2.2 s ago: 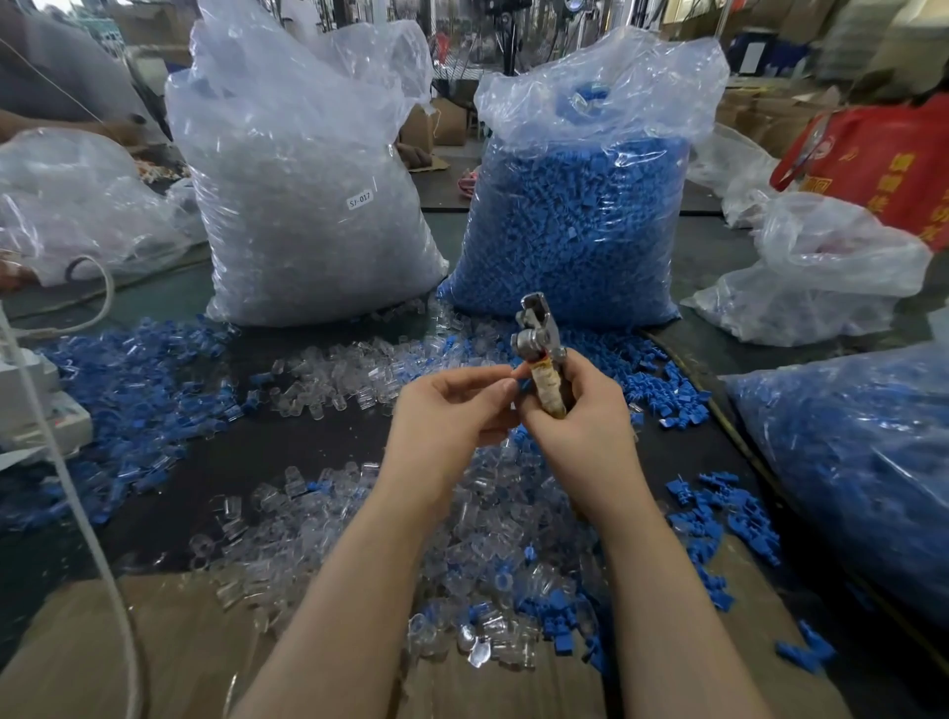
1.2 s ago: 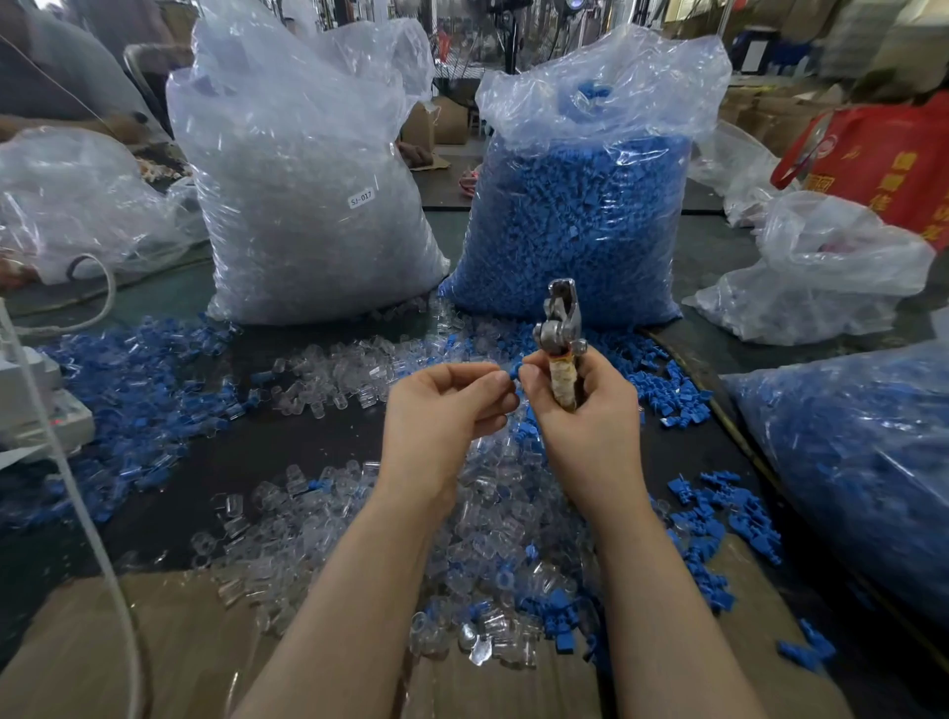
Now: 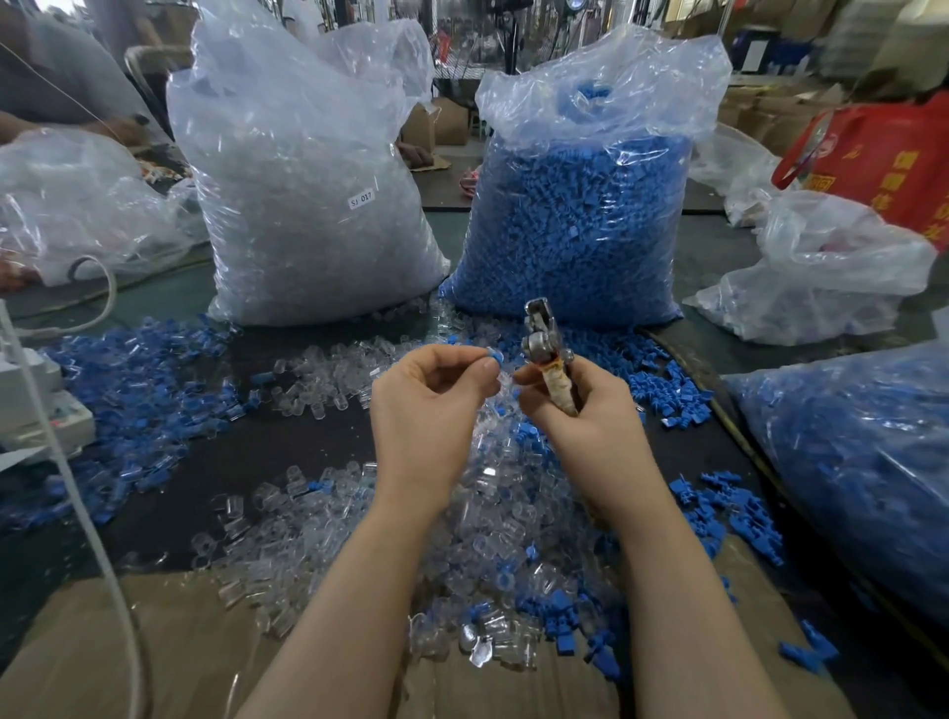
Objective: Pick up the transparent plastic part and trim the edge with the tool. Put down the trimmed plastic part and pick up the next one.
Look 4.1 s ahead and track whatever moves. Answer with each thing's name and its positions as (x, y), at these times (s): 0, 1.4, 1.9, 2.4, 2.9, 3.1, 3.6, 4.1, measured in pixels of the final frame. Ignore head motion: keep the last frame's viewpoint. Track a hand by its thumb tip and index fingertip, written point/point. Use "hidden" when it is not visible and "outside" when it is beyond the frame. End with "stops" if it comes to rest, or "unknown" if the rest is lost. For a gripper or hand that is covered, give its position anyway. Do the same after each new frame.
metal pliers with taped handle: (547, 353) (547, 371) (555, 372) (580, 389) (558, 413) (563, 400) (542, 398) (529, 403)
left hand: (491, 365)/(490, 357) (307, 406)/(312, 404) (259, 427)/(256, 414) (277, 422)/(264, 409) (454, 433)/(444, 419) (443, 436)/(441, 435) (451, 438)/(455, 423) (450, 442)/(461, 432)
right hand: (518, 391)/(516, 382) (541, 412)/(541, 411) (549, 411)/(549, 409) (583, 417)/(595, 427) (564, 438)/(577, 437) (570, 425)/(584, 427) (535, 420)/(552, 431) (527, 430)/(542, 434)

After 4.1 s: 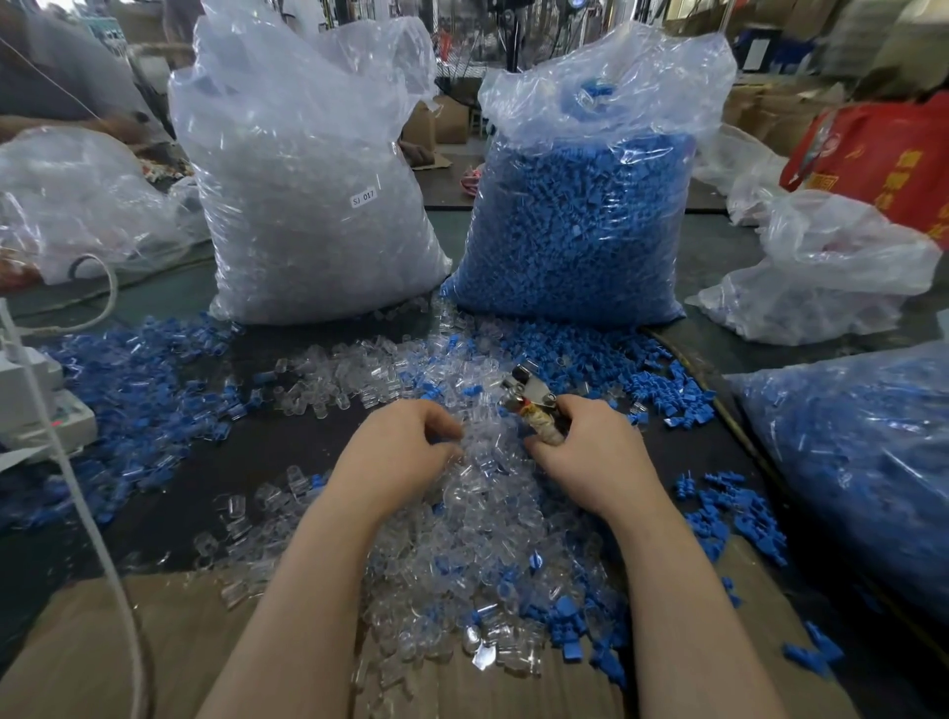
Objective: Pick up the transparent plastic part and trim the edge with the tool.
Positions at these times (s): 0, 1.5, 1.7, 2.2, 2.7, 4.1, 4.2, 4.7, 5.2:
metal pliers with taped handle: (534, 405) (536, 405) (553, 368) (552, 354) (554, 351) (531, 387) (530, 386) (555, 380) (577, 382)
small blue plastic part: hidden hidden hidden (507, 381) (518, 376) (498, 355) (498, 355) (285, 426) hidden
transparent plastic part: hidden (461, 408) (477, 393) (496, 382) (512, 382) (497, 367) (498, 367) hidden hidden
left hand: (455, 443)/(466, 433) (458, 409)/(458, 409) (477, 402)/(474, 396) (499, 389)/(493, 383) (515, 384)/(518, 376) (490, 366)/(491, 361) (490, 366)/(491, 361) (271, 415)/(271, 413) (283, 428)/(294, 423)
right hand: (531, 432)/(546, 436) (539, 415)/(556, 436) (529, 388)/(543, 403) (509, 382)/(524, 388) (522, 377)/(531, 389) (535, 431)/(519, 422) (534, 430)/(520, 421) (547, 411)/(561, 418) (568, 408)/(577, 416)

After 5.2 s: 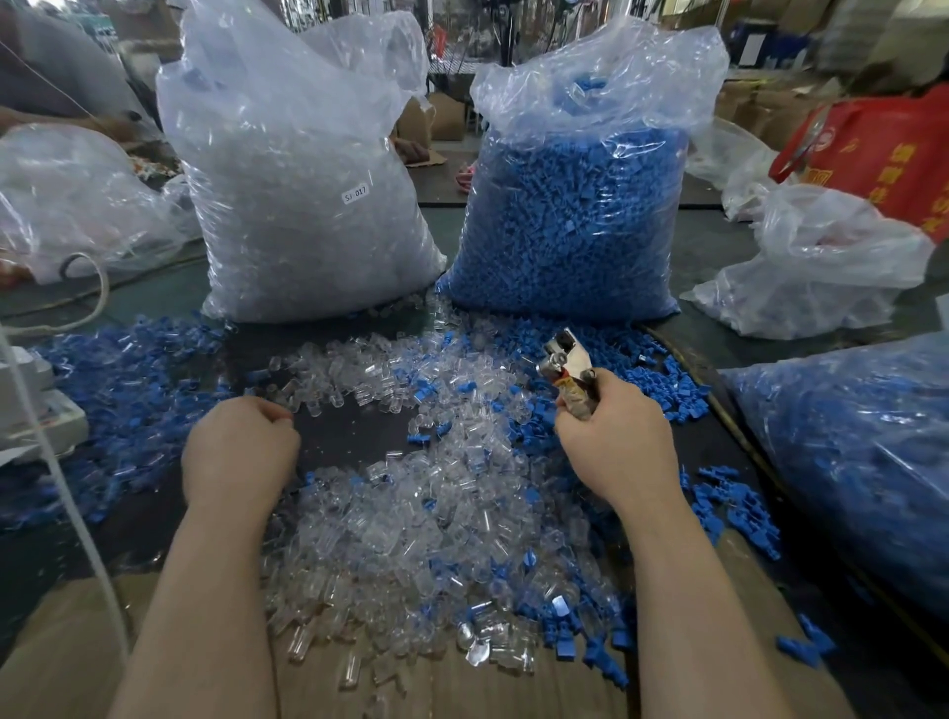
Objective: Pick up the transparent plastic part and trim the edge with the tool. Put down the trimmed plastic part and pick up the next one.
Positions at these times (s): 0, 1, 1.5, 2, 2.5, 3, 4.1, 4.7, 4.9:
metal pliers with taped handle: (571, 377) (532, 420) (548, 384) (555, 369) (558, 356) (552, 355) (538, 350) (529, 378) (526, 380)
small blue plastic part: hidden hidden hidden hidden hidden (510, 383) (502, 369) (494, 355) (495, 356)
transparent plastic part: hidden hidden hidden hidden (449, 402) (469, 392) (496, 374) (496, 365) (496, 365)
left hand: (276, 425)/(287, 420) (415, 434)/(431, 432) (420, 429)/(430, 414) (426, 431)/(435, 420) (446, 402)/(439, 402) (474, 407)/(469, 380) (502, 379)/(495, 369) (488, 367)/(487, 361) (490, 365)/(488, 358)
right hand: (562, 402)/(571, 411) (545, 444)/(555, 444) (543, 407)/(560, 415) (534, 391)/(556, 394) (529, 378)/(546, 388) (520, 377)/(532, 390) (511, 375)/(515, 384) (514, 411)/(511, 401) (514, 416)/(508, 401)

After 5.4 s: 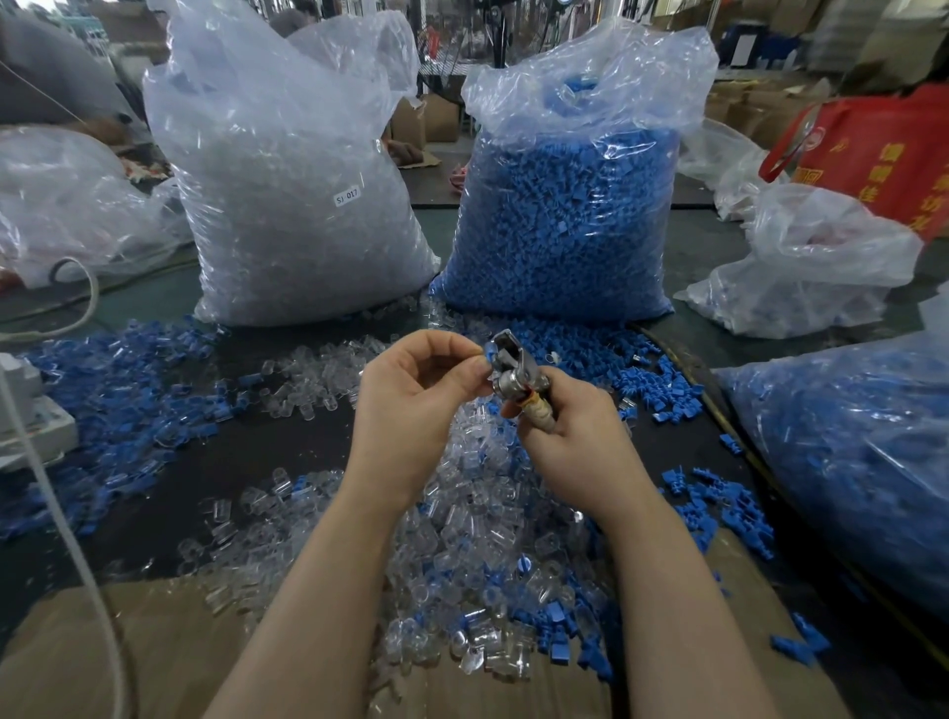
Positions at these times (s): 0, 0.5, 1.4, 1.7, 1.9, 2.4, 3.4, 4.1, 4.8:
metal pliers with taped handle: (520, 381) (544, 373) (552, 391) (527, 406) (524, 410) (543, 390) (548, 360) (543, 359) (537, 356)
left hand: (484, 366)/(482, 359) (299, 387)/(296, 386) (297, 412)/(300, 406) (418, 420)/(422, 411) (436, 429)/(433, 419) (484, 437)/(460, 435) (454, 402)/(463, 390) (459, 461)/(463, 433) (473, 394)/(471, 385)
right hand: (528, 420)/(512, 413) (539, 408)/(542, 412) (558, 414)/(571, 428) (532, 423)/(546, 428) (529, 428)/(544, 428) (541, 412)/(559, 412) (522, 382)/(527, 378) (521, 385)/(523, 379) (507, 381)/(511, 376)

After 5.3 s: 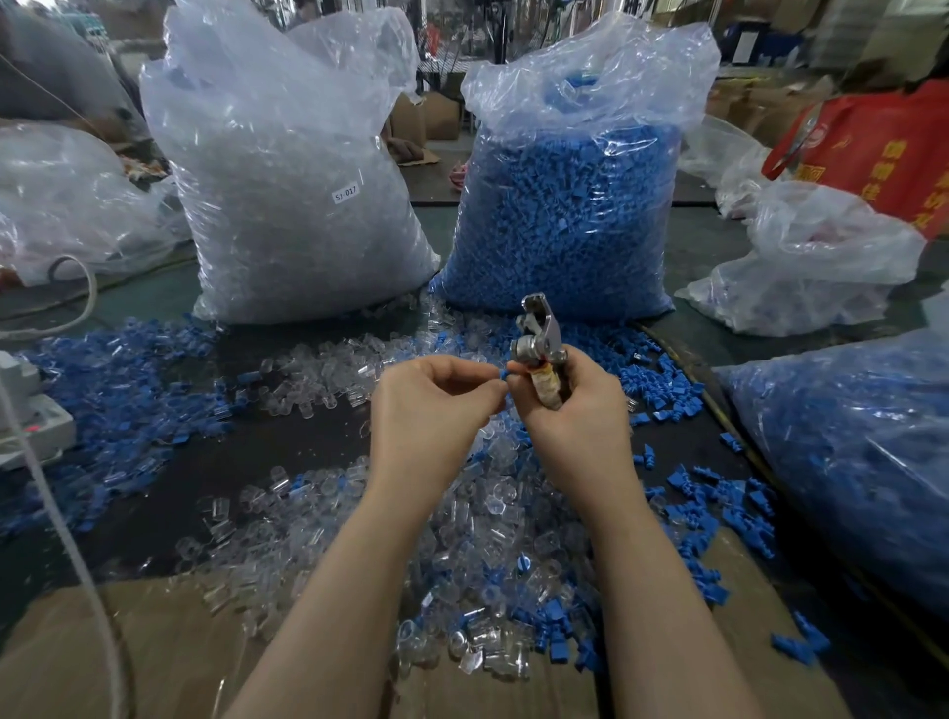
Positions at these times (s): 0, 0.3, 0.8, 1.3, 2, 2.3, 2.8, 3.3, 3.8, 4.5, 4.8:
metal pliers with taped handle: (540, 350) (536, 350) (521, 376) (519, 377) (546, 369) (566, 376) (538, 412) (539, 405) (555, 359) (550, 353) (544, 352)
small blue plastic part: (503, 374) (498, 367) (486, 354) (491, 352) hidden hidden hidden hidden hidden hidden hidden
transparent plastic part: hidden hidden hidden hidden hidden hidden hidden hidden (457, 379) (480, 370) (491, 375)
left hand: (501, 385)/(499, 379) (505, 377)/(498, 373) (478, 365)/(479, 356) (483, 363)/(484, 356) (328, 368)/(326, 363) (213, 442)/(212, 431) (396, 409)/(399, 408) (384, 430)/(401, 417) (450, 395)/(462, 373) (484, 373)/(474, 372) (492, 381)/(487, 379)
right hand: (509, 378)/(511, 371) (509, 383)/(504, 374) (503, 409)/(507, 398) (521, 412)/(512, 406) (536, 402)/(544, 402) (561, 398)/(573, 413) (544, 431)/(557, 432) (539, 423)/(553, 429) (527, 389)/(536, 392) (511, 372)/(526, 388) (509, 374)/(521, 385)

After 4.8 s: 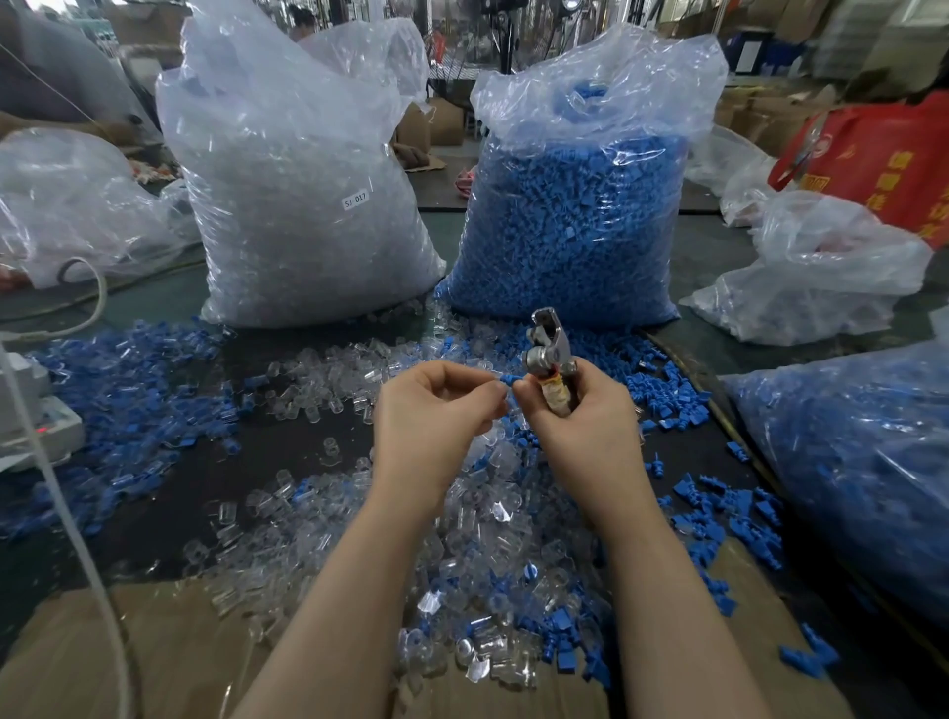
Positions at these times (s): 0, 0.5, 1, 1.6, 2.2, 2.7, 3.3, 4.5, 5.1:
metal pliers with taped handle: (550, 360) (548, 363) (534, 383) (531, 387) (530, 386) (545, 382) (544, 384) (592, 396) (562, 380)
small blue plastic part: (509, 379) (514, 382) (502, 371) (503, 362) (501, 360) (243, 441) hidden hidden hidden
left hand: (498, 388)/(494, 387) (507, 391)/(510, 389) (493, 375)/(494, 373) (495, 370)/(496, 369) (491, 369)/(490, 366) (228, 438)/(230, 448) (278, 417)/(251, 410) (419, 434)/(387, 402) (481, 456)/(464, 409)
right hand: (515, 382)/(527, 393) (517, 390)/(525, 399) (516, 412)/(520, 410) (522, 420)/(513, 414) (529, 422)/(526, 421) (531, 411)/(538, 416) (531, 413)/(540, 412) (609, 437)/(629, 432) (559, 412)/(569, 415)

